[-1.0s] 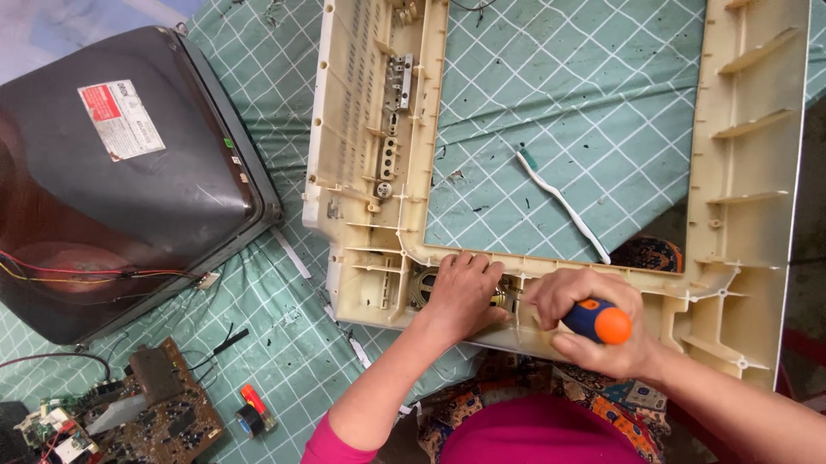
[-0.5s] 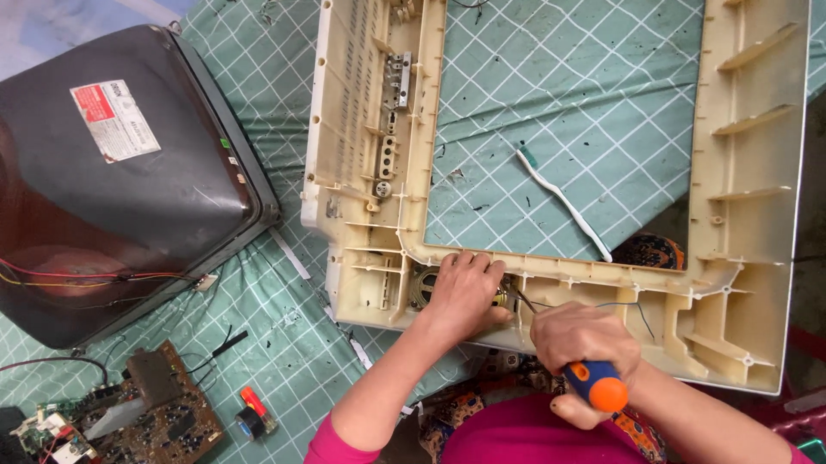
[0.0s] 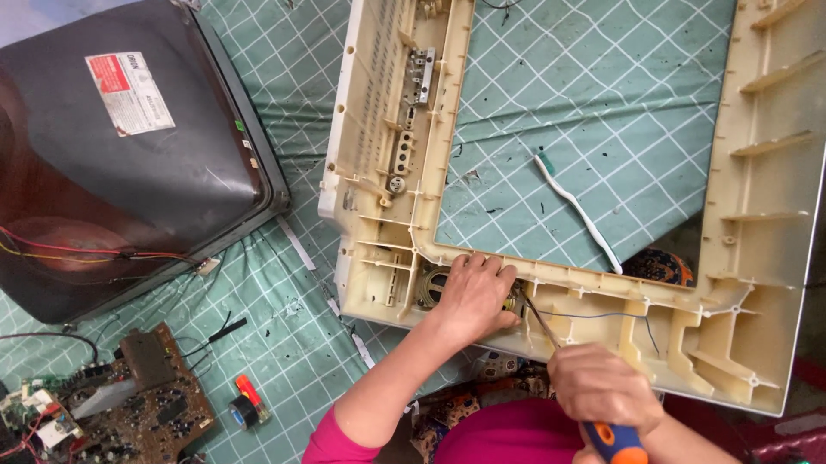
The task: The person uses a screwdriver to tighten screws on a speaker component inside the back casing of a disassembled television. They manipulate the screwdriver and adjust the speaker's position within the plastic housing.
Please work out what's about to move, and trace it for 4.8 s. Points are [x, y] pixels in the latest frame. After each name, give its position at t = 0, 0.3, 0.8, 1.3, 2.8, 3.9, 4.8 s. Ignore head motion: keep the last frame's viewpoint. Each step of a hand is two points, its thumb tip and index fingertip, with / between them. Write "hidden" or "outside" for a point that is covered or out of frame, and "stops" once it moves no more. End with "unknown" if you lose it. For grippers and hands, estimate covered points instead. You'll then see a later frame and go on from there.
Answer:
screwdriver with blue and orange handle: [594, 406] [589, 411] [588, 416] [584, 411] [593, 420] [617, 400] [596, 406]
right hand: outside/[562, 415] [577, 437]/[571, 427] [584, 452]/[572, 446] [578, 449]/[572, 443] outside/[566, 443] [605, 454]/[586, 409] outside/[569, 414]

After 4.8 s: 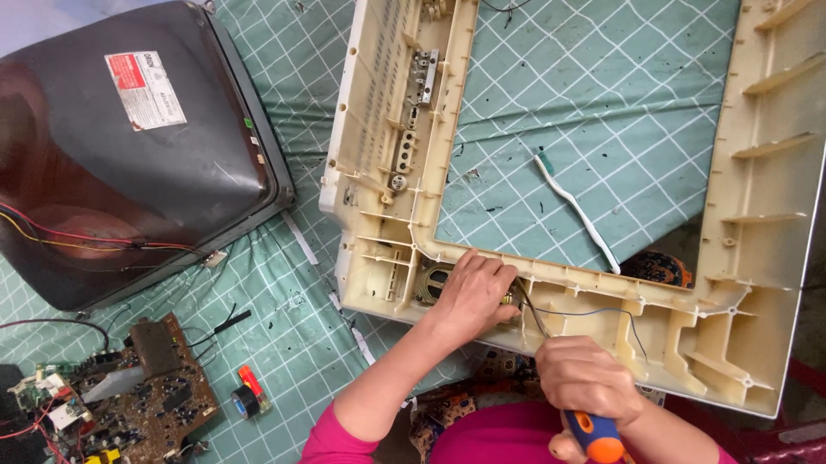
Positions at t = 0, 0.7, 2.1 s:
right hand: [557, 449]/[549, 401] [576, 442]/[562, 394] [576, 462]/[558, 411]

